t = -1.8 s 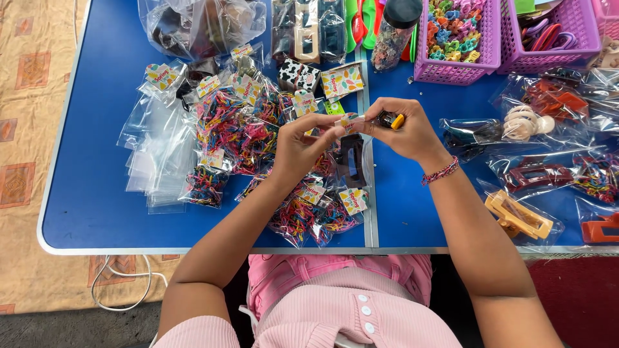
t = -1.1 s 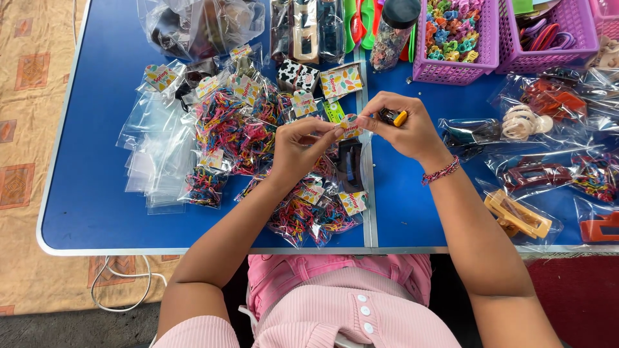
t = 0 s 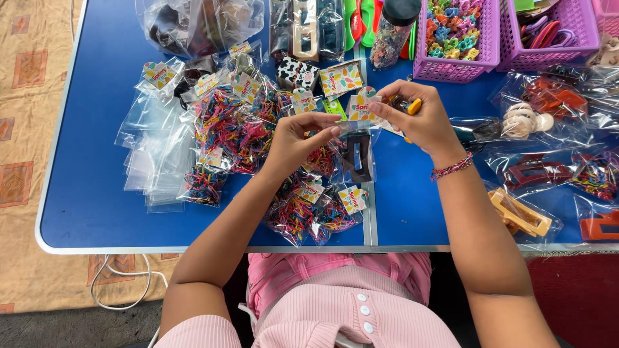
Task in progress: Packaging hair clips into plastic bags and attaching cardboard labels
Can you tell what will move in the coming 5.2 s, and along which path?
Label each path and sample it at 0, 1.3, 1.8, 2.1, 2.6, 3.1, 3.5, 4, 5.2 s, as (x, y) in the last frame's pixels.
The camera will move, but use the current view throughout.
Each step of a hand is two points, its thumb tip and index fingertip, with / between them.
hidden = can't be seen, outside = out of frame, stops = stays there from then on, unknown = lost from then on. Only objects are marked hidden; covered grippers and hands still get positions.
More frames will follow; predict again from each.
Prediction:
yellow and black mini stapler: (404, 104) (395, 109) (395, 108) (394, 108) (394, 110) (395, 110) (395, 110) (393, 112) (407, 93)
folded Spring cardboard label: (364, 106) (353, 115) (353, 113) (352, 113) (352, 116) (353, 115) (353, 117) (352, 119) (354, 124)
right hand: (370, 105)/(373, 102) (362, 113)/(368, 107) (362, 110)/(369, 106) (360, 111)/(368, 106) (360, 115)/(368, 109) (361, 114)/(370, 107) (360, 116)/(369, 109) (358, 118)/(367, 113) (372, 111)/(376, 94)

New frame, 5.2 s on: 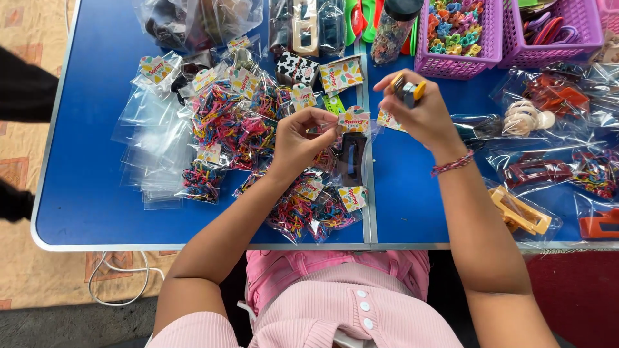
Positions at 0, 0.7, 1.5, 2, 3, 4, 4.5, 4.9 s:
yellow and black mini stapler: (408, 90) (394, 112) (392, 112) (383, 120) (364, 136) (363, 136) (387, 106) (375, 110)
black hair clip in clear bag: (351, 159) (357, 161) (355, 161) (354, 164) (359, 171) (363, 171) (307, 138) (285, 146)
folded Spring cardboard label: (354, 121) (359, 123) (357, 123) (356, 124) (355, 130) (353, 133) (298, 88) (296, 103)
left hand: (340, 129)/(338, 118) (343, 133)/(342, 121) (346, 133)/(343, 124) (345, 133)/(341, 126) (349, 139)/(345, 133) (351, 143)/(349, 136) (282, 93)/(285, 87) (282, 102)/(281, 85)
right hand: (373, 107)/(377, 90) (363, 131)/(373, 134) (363, 132)/(368, 132) (392, 87)/(376, 127) (361, 99)/(379, 138) (362, 97)/(378, 137) (416, 79)/(386, 108) (397, 79)/(376, 112)

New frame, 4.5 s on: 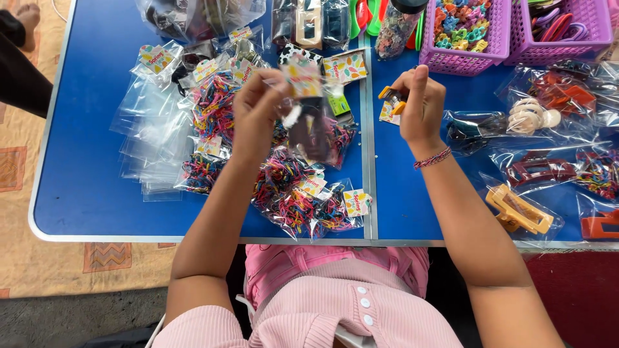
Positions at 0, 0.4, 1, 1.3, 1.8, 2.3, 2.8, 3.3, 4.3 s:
yellow and black mini stapler: (393, 100) (381, 104) (380, 104) (379, 104) (381, 104) (381, 103) (381, 101) (380, 102) (388, 96)
black hair clip in clear bag: (311, 130) (288, 138) (282, 151) (281, 149) (278, 139) (274, 141) (270, 125) (250, 96) (154, 86)
folded Spring cardboard label: (303, 79) (301, 94) (291, 103) (289, 102) (285, 90) (290, 95) (271, 73) (226, 49) (83, 48)
left hand: (287, 84)/(289, 78) (287, 93)/(286, 76) (276, 104)/(282, 85) (276, 102)/(280, 82) (262, 88)/(273, 68) (269, 91)/(283, 73) (249, 77)/(260, 54) (209, 62)/(202, 43) (82, 75)/(78, 62)
right hand: (424, 72)/(392, 102) (404, 72)/(381, 106) (401, 72)/(380, 105) (400, 72)/(378, 104) (403, 72)/(380, 104) (403, 73)/(380, 104) (405, 71)/(380, 102) (402, 73)/(381, 103) (364, 86)/(376, 109)

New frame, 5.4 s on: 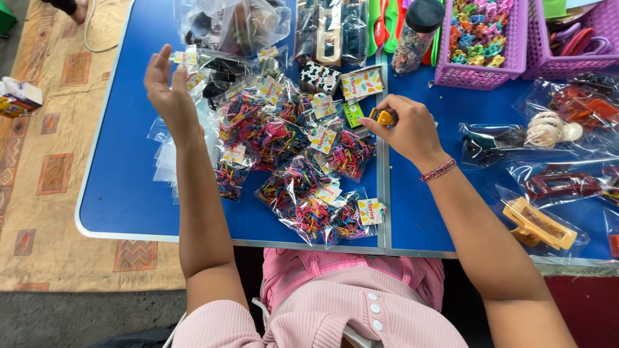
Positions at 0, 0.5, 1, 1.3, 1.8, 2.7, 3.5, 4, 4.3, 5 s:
yellow and black mini stapler: (382, 117) (388, 113) (385, 117) (385, 119) (385, 117) (406, 104) (418, 99) (420, 100) (431, 96) (416, 103)
colorful patterned cardboard label: hidden hidden hidden hidden hidden (372, 94) (369, 100) (370, 97) (383, 88) (368, 102)
spare patterned cardboard labels: (363, 83) (363, 83) (363, 83) (363, 83) (367, 85) (365, 92) (363, 98) (356, 95) (346, 76) (355, 82)
left hand: (180, 66)/(168, 47) (163, 131)/(133, 118) (191, 68)/(191, 47) (357, 94)/(363, 82) (365, 93)/(359, 76) (365, 100)/(367, 91) (371, 111)/(372, 99) (366, 109)/(359, 100) (353, 83)/(350, 67) (363, 114)/(363, 103)
right hand: (361, 123)/(381, 116) (373, 113)/(386, 110) (377, 120)/(378, 111) (376, 122)/(379, 111) (377, 121)/(380, 114) (387, 95)/(392, 95) (382, 95)/(387, 95) (383, 90)/(389, 90) (400, 82)/(405, 85) (378, 93)/(387, 92)

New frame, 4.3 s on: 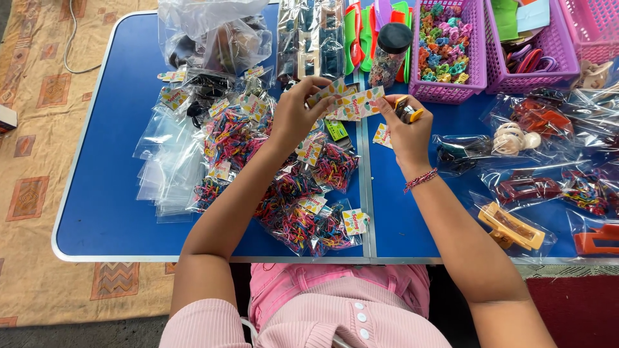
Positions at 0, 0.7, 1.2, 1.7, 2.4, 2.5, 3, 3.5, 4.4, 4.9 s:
yellow and black mini stapler: (407, 110) (393, 117) (377, 133) (364, 143) (369, 142) (370, 143) (371, 142) (368, 143) (377, 136) (374, 138)
colorful patterned cardboard label: (363, 103) (349, 117) (335, 128) (331, 128) (330, 134) stops
left hand: (334, 100)/(331, 85) (345, 128)/(345, 118) (333, 137)/(334, 129) (331, 135)/(334, 128) (334, 140)/(341, 131) (336, 140)/(343, 130) (336, 140)/(342, 132) (334, 138)/(340, 134) (334, 139)/(341, 137) (336, 140)/(337, 138)
right hand: (378, 98)/(382, 101) (358, 108)/(366, 107) (351, 124)/(354, 118) (340, 139)/(339, 125) (345, 137)/(345, 130) (346, 138)/(346, 132) (348, 135)/(346, 133) (347, 134)/(347, 131) (355, 125)/(358, 126) (348, 129)/(351, 123)

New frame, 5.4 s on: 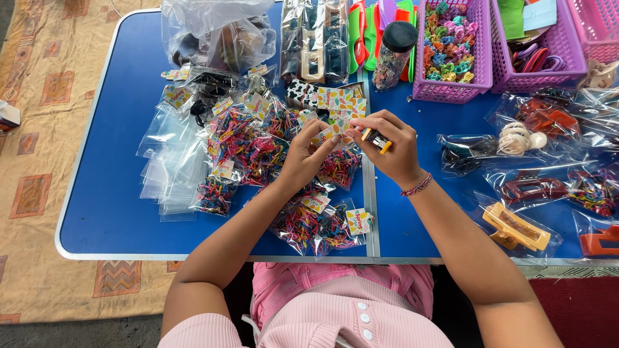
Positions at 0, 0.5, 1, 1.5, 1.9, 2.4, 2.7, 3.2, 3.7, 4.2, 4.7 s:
yellow and black mini stapler: (376, 140) (381, 137) (371, 141) (369, 144) (371, 142) (375, 135) (379, 132) (382, 133) (381, 136) (382, 131) (383, 130)
left hand: (337, 135)/(337, 138) (338, 138)/(341, 132) (340, 138)/(343, 132) (333, 137)/(341, 137) (336, 137)/(335, 114) (335, 135)/(336, 122) (337, 137)/(336, 126) (336, 134)/(337, 125) (333, 133)/(336, 129) (329, 131)/(335, 127) (334, 137)/(334, 124)
right hand: (351, 132)/(353, 123) (356, 127)/(359, 120) (345, 139)/(346, 119) (342, 147)/(343, 128) (348, 143)/(348, 132) (345, 140)/(349, 124) (347, 136)/(350, 124) stops

